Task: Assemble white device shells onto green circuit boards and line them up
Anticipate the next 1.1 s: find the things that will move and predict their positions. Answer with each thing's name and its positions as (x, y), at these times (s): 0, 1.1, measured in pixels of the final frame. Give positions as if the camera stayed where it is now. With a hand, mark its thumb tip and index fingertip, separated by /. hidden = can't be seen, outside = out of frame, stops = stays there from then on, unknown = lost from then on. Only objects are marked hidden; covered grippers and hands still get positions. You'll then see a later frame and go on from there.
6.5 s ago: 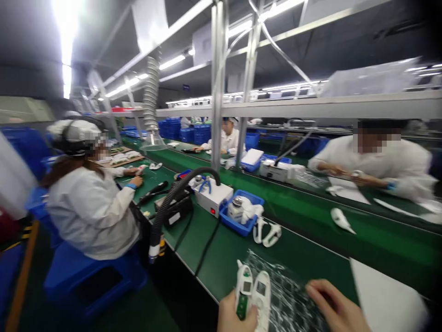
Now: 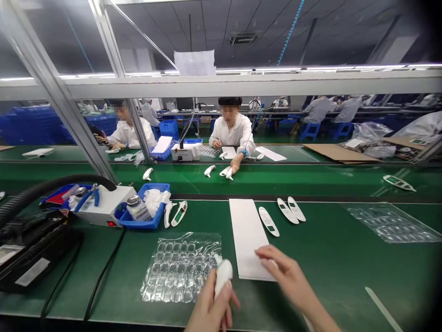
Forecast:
white device shell with green circuit board: (223, 282) (231, 260)
left hand: (229, 272)/(232, 268) (231, 247)/(239, 256)

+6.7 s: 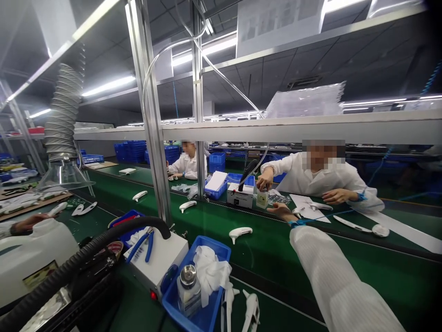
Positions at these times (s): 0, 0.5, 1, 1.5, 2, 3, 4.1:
small plastic dispenser bottle: (262, 198) (251, 227) outside outside hidden hidden hidden
metal pump cap with tube: hidden hidden (228, 273) outside outside outside outside

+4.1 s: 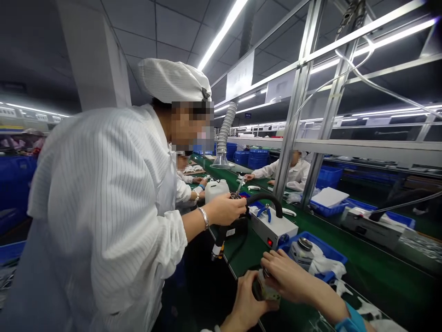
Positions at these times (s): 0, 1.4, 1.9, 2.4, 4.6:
small plastic dispenser bottle: (266, 289) (264, 282) (196, 243) stops
metal pump cap with tube: (266, 273) (269, 267) (284, 250) (299, 251) (365, 254)
right hand: (270, 277)/(268, 278) (268, 276)/(267, 263) (279, 258)/(277, 250) (293, 253)/(295, 253) (349, 252)/(357, 251)

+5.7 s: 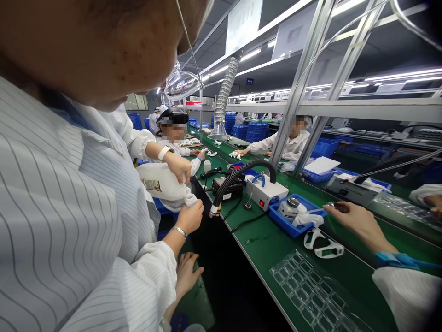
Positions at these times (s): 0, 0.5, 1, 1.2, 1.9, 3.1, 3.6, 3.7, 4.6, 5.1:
metal pump cap with tube: hidden (336, 207) (339, 207) (336, 205) (312, 186) (337, 199) (343, 200) (348, 203) (391, 262) (411, 279)

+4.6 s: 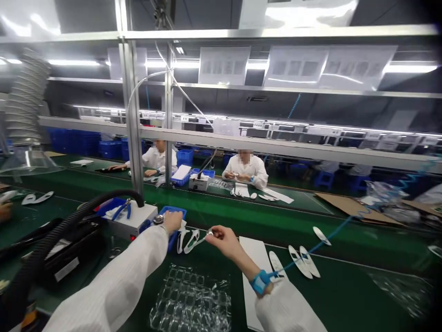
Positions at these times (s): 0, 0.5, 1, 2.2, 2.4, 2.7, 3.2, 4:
metal pump cap with tube: (211, 234) (217, 240) (203, 244) (164, 246) (147, 241) (129, 249) (123, 269) (121, 273)
white wiping cloth: hidden (169, 231) (150, 284) (138, 313) (138, 311) (134, 314) (130, 316) (128, 318)
left hand: (187, 223)/(185, 217) (180, 222)/(177, 218) (157, 264)/(152, 266) (121, 319)/(105, 290) (124, 315)/(107, 288) (121, 321)/(105, 293) (116, 330)/(99, 299) (120, 302)/(106, 278)
right hand: (206, 237)/(208, 233) (214, 241)/(216, 237) (199, 249)/(202, 242) (155, 254)/(163, 242) (139, 251)/(146, 236) (124, 259)/(126, 244) (128, 275)/(113, 269) (128, 276)/(116, 276)

